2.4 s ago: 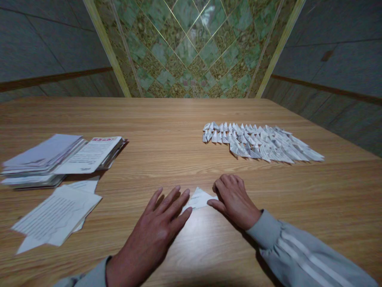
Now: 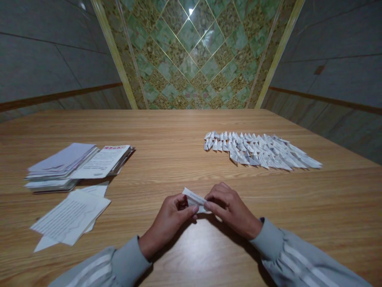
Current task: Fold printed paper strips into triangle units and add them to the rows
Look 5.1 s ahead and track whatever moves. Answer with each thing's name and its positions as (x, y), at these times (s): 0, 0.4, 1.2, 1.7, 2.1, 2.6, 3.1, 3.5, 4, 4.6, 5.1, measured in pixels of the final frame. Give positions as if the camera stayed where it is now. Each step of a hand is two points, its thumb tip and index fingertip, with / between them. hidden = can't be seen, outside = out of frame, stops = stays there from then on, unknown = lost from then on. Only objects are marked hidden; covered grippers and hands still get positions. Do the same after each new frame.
folded printed paper: (196, 200) (201, 194) (198, 202) (200, 208) (198, 201) (198, 199) (196, 204) (194, 206) (193, 215) (195, 221) (200, 211)
left hand: (201, 208)/(198, 210) (193, 197)/(191, 196) (200, 205)/(196, 213) (203, 211)/(194, 211) (204, 210)/(199, 190) (198, 201)/(196, 186) (193, 207)/(196, 195) (195, 203)/(193, 193) (197, 205)/(197, 206) (201, 212)/(198, 212) (198, 203)/(201, 203)
right hand: (204, 203)/(206, 208) (209, 196)/(209, 204) (201, 208)/(198, 212) (205, 209)/(201, 201) (203, 210)/(198, 203) (204, 207)/(196, 199) (204, 205)/(198, 204) (204, 210)/(196, 207) (209, 208)/(200, 197) (201, 206)/(203, 211) (207, 201)/(208, 208)

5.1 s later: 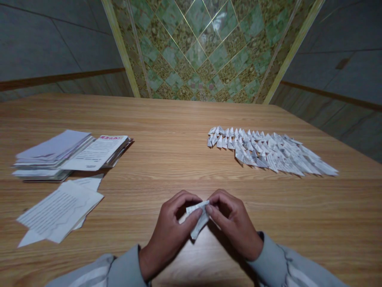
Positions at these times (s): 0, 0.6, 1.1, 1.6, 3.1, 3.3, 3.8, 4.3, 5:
folded printed paper: (199, 218) (200, 217) (205, 218) (208, 220) (207, 212) (207, 209) (207, 214) (206, 218) (209, 222)
left hand: (198, 208)/(201, 208) (201, 207)/(201, 215) (201, 207)/(201, 215) (203, 210)/(201, 217) (205, 218)/(199, 199) (207, 217)/(204, 210) (205, 217)/(207, 221) (203, 212)/(207, 221) (204, 214)/(207, 212)
right hand: (208, 206)/(209, 214) (207, 206)/(209, 215) (207, 207)/(208, 213) (208, 206)/(212, 215) (213, 197)/(216, 206) (214, 196)/(216, 204) (203, 210)/(209, 216) (206, 208)/(208, 215) (209, 204)/(212, 214)

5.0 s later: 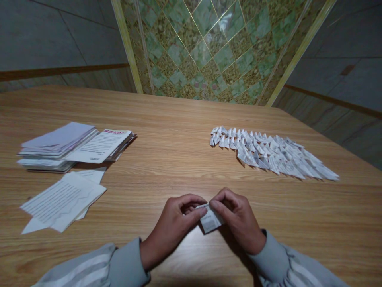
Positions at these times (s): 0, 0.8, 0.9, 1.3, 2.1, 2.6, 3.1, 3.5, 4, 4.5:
folded printed paper: (210, 218) (207, 207) (210, 206) (209, 206) (207, 204) (206, 205) stops
left hand: (206, 210)/(208, 209) (201, 199)/(201, 205) (205, 205)/(205, 206) (205, 205)/(205, 207) (203, 207)/(204, 212) (198, 206)/(206, 204) (202, 212)/(201, 212) (204, 215)/(203, 211) (200, 205)/(201, 206) (200, 200)/(201, 200)
right hand: (211, 201)/(213, 211) (216, 196)/(219, 205) (217, 195)/(220, 205) (218, 195)/(221, 205) (212, 205)/(214, 208) (210, 204)/(210, 209) (208, 218)/(210, 215) (210, 217)/(209, 213) (213, 208)/(214, 209) (214, 204)/(217, 207)

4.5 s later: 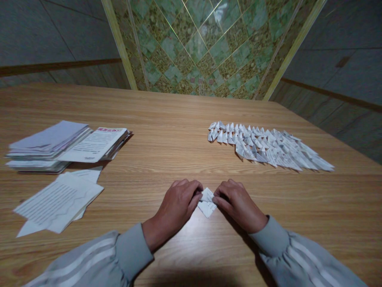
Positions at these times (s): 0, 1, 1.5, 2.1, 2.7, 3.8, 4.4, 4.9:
folded printed paper: (207, 203) (207, 199) (207, 199) (208, 199) (206, 198) (205, 201) (210, 205) (210, 193)
left hand: (200, 196)/(201, 195) (196, 195)/(194, 196) (202, 199)/(207, 197) (202, 197)/(206, 196) (201, 194)/(200, 196) (205, 194)/(201, 196) (207, 200)/(206, 198) (206, 197)/(198, 195)
right hand: (213, 199)/(216, 201) (213, 196)/(217, 198) (213, 195)/(219, 197) (215, 197)/(220, 198) (213, 196)/(216, 197) (214, 194)/(214, 190) (214, 196)/(217, 202) (207, 199)/(214, 198)

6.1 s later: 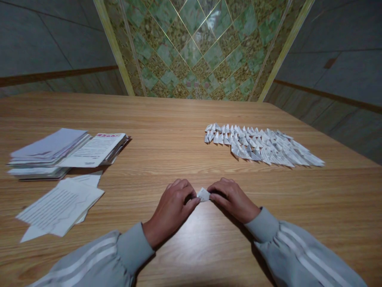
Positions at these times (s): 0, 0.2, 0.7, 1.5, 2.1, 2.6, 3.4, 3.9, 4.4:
left hand: (198, 198)/(194, 202) (198, 198)/(193, 202) (197, 198)/(193, 199) (204, 201)/(202, 200) (203, 197)/(201, 201) (201, 196)/(202, 199) (197, 187)/(195, 191) (195, 184)/(193, 187) (200, 189)/(196, 191)
right hand: (209, 196)/(207, 196) (211, 195)/(210, 195) (214, 198)/(211, 199) (204, 202)/(204, 198) (202, 199)/(203, 199) (206, 195)/(206, 201) (210, 191)/(204, 197) (211, 193)/(198, 192) (203, 199)/(196, 190)

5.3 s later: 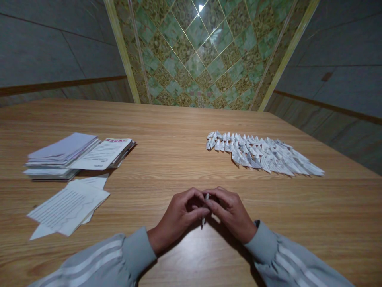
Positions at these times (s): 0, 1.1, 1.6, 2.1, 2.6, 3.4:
folded printed paper: (205, 209) (206, 196) (198, 195) (201, 200) (203, 203) (203, 204)
left hand: (208, 211)/(205, 208) (203, 195)/(202, 188) (206, 200)/(203, 198) (207, 204)/(204, 204) (204, 205)/(204, 210) (207, 207)/(205, 215)
right hand: (205, 201)/(199, 196) (214, 198)/(209, 197) (213, 199)/(207, 198) (206, 199)/(207, 201) (206, 202)/(206, 201) (208, 200)/(209, 208)

